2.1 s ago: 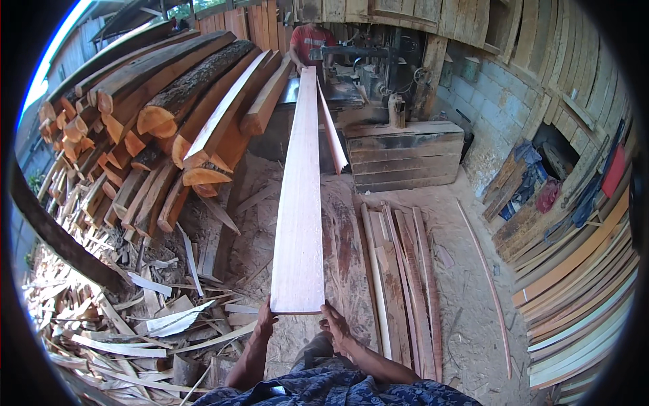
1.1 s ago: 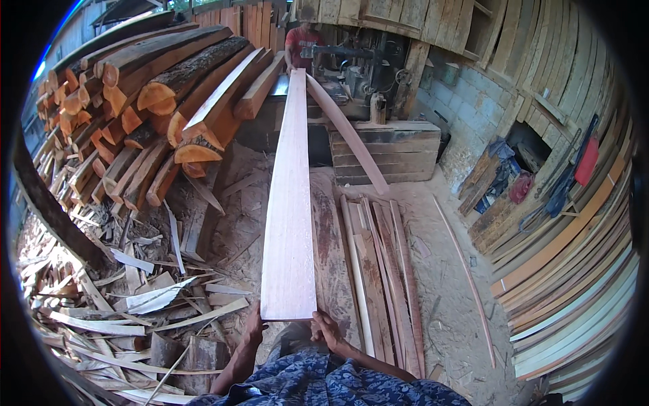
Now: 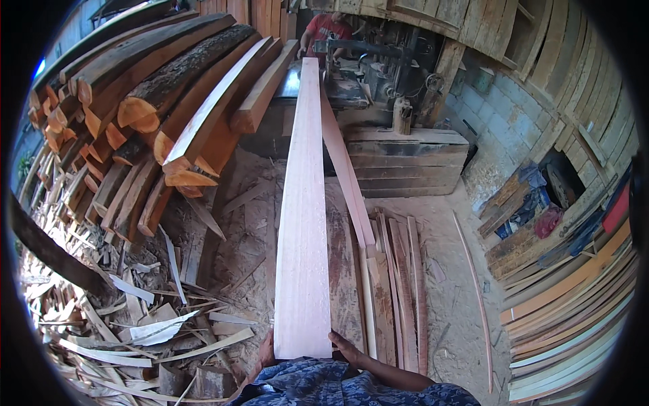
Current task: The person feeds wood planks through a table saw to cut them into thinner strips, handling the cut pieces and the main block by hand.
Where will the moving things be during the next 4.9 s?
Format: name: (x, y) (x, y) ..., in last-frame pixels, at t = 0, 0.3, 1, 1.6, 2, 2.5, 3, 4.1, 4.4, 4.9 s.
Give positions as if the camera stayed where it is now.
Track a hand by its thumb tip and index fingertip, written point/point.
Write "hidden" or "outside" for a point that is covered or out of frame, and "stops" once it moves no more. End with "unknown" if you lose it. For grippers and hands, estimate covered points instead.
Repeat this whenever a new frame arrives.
long pale wood block: (304, 198) (306, 153) (294, 105) (312, 55) stops
long thin pink wood strip: (343, 167) (343, 167) (343, 167) (343, 167) (343, 167) (339, 144) (301, 188) (237, 290) stops
small tapered pink wood sliver: hidden hidden (323, 73) (320, 77) (326, 64) (366, 127) (213, 144) hidden hidden hidden
left hand: (282, 341)/(276, 327) (266, 260)/(276, 264) (259, 178)/(260, 192) (289, 188)/(292, 196) (321, 148)/(316, 154) (333, 118)/(334, 122) (293, 166)/(299, 176) (299, 299)/(300, 304) (284, 254)/(284, 259) (285, 173)/(282, 181)
right hand: (332, 333)/(326, 329) (324, 259)/(319, 270) (315, 116)/(319, 122) (322, 79)/(326, 79) (337, 67)/(341, 70) (389, 130)/(388, 136) (366, 163)/(367, 166) (345, 242)/(343, 243) (364, 236)/(367, 239) (351, 202)/(352, 209)

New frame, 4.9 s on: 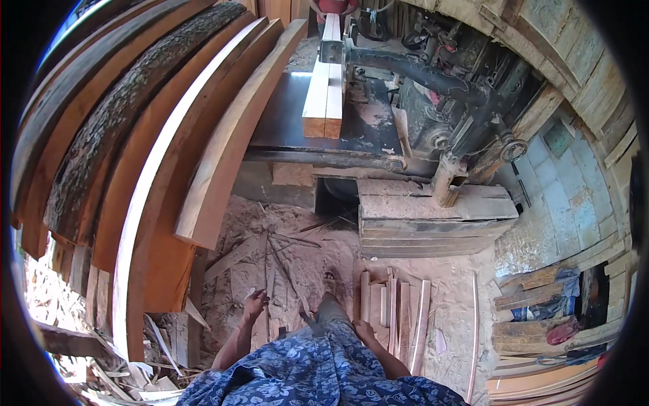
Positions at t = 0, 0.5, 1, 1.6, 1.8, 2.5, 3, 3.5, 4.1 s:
long pale wood block: (327, 81) (327, 81) (324, 91) (325, 121) (323, 134) (311, 227) (309, 288) (311, 364) outside
long pink wood plank: (335, 91) (335, 91) (335, 91) (335, 91) (335, 91) (335, 91) (333, 225) (335, 267) (327, 313)
left hand: (266, 291)/(264, 292) (282, 230)/(282, 236) (284, 176)/(284, 189) (290, 236)/(289, 231) (288, 251)/(289, 245) (284, 317)/(289, 307) (285, 339)/(286, 327) (285, 372)/(285, 363) outside/(275, 399)
right hand: (353, 323)/(354, 325) (358, 269)/(357, 271) (360, 257)/(360, 256) (359, 290)/(357, 289) (359, 302)/(359, 301) (350, 312)/(348, 307) (340, 352)/(338, 334) (336, 391)/(338, 372) outside

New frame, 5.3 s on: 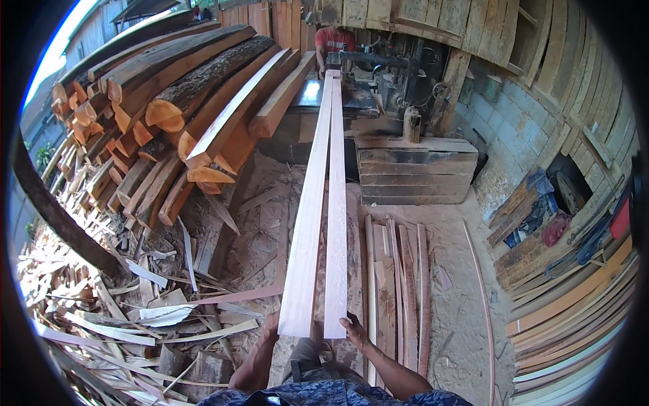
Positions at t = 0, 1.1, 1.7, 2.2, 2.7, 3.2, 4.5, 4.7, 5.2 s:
long pale wood block: (311, 198) (300, 240) (314, 270) (319, 219) (313, 148) (338, 69) stops
long pink wood plank: (338, 200) (336, 232) (346, 267) (353, 235) (340, 203) (350, 224) (407, 360) (428, 355) (376, 285)
left hand: (285, 322)/(287, 311) (281, 356)/(281, 343) (298, 375)/(319, 379) (301, 330)/(321, 336) (290, 220)/(308, 222) (326, 243)/(349, 258) (394, 371)/(387, 381) (394, 378)/(384, 380) (314, 248)/(309, 248)
right hand: (342, 320)/(347, 311) (340, 366)/(345, 353) (357, 405)/(359, 389) (377, 362)/(375, 362) (375, 312)/(375, 318) (376, 337)/(374, 343) outside outside (341, 346)/(337, 352)

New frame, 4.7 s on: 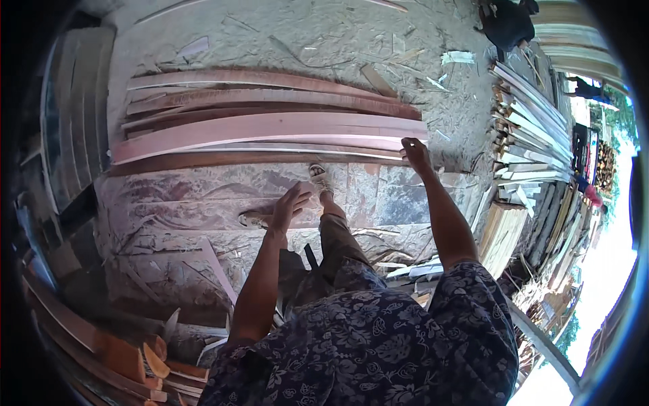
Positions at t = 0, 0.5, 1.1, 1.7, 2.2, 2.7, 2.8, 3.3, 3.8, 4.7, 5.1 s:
long pink wood plank: (269, 129) (205, 107) stops
thin brown wood slab: hidden hidden hidden hidden hidden hidden hidden (36, 288) (44, 285) (60, 270) (71, 261)
left hand: (296, 187)/(301, 185) (154, 271)/(158, 267) (134, 279)/(142, 272) (102, 289)/(107, 282) (85, 274)/(91, 269) (81, 266)/(87, 262) (81, 269)/(88, 265) (69, 275)/(73, 263) (70, 277)/(72, 270) (85, 276)/(82, 275) (100, 272)/(94, 274)
right hand: (402, 141)/(403, 141) (251, 238)/(261, 234) (115, 146)/(118, 144) (91, 215)/(96, 210) (64, 207)/(69, 204) (64, 209)/(69, 205) (65, 210)/(71, 206) (55, 240)/(63, 234) (55, 263)/(63, 252) (69, 274)/(76, 259) (78, 277)/(84, 263)

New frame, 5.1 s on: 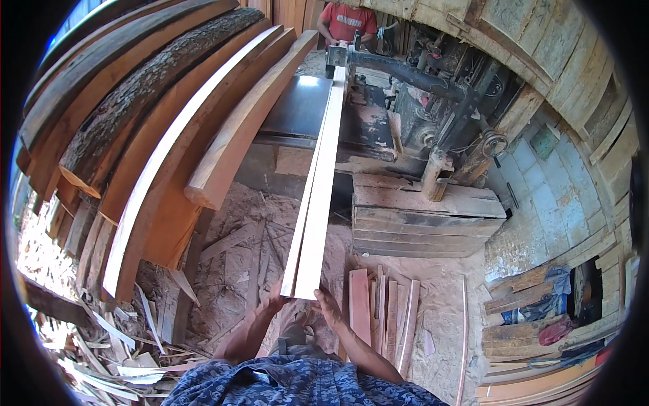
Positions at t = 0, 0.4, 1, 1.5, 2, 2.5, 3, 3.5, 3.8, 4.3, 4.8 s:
long pale wood block: (323, 178) (324, 196) (313, 242) (316, 292) (307, 332) (302, 383) outside outside outside outside outside
thin brown wood slab: (305, 198) (307, 209) (298, 218) (282, 221) (293, 282) stops
left hand: (299, 299)/(296, 281) (299, 309)/(296, 294) (294, 347)/(292, 330) (272, 356)/(262, 338) (279, 390)/(288, 379) outside outside outside outside outside outside
right hand: (318, 291)/(318, 284) (316, 309)/(318, 297) (308, 351)/(313, 338) (309, 378)/(312, 363) (304, 403)/(305, 387) outside outside outside outside outside outside

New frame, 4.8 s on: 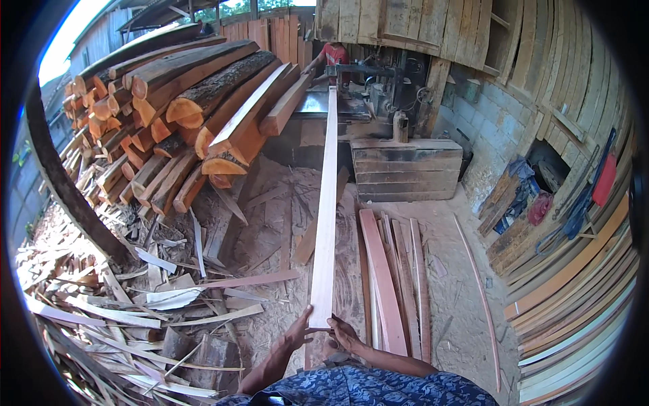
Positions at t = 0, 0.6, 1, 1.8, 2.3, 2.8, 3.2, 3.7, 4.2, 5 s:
long pale wood block: (328, 205) (321, 243) (326, 262) (386, 366) (434, 318) stops
short jagged pale wood scrap: hidden hidden (309, 104) (309, 104) (309, 104) (309, 104) (309, 104) (309, 104) (309, 104) (322, 189)
left hand: (310, 308)/(312, 313) (317, 372)/(304, 367) (302, 389)/(297, 391) (381, 390)/(375, 395) outside (344, 335)/(338, 332) (311, 266)/(307, 270) (318, 257)/(316, 264) (313, 195)/(313, 202) (329, 223)/(332, 219)
right hand: (329, 321)/(325, 317) (340, 357)/(334, 352) (336, 374)/(323, 374) outside outside outside (420, 341)/(416, 345) (367, 189)/(367, 191) (305, 120)/(301, 114) (346, 177)/(338, 185)

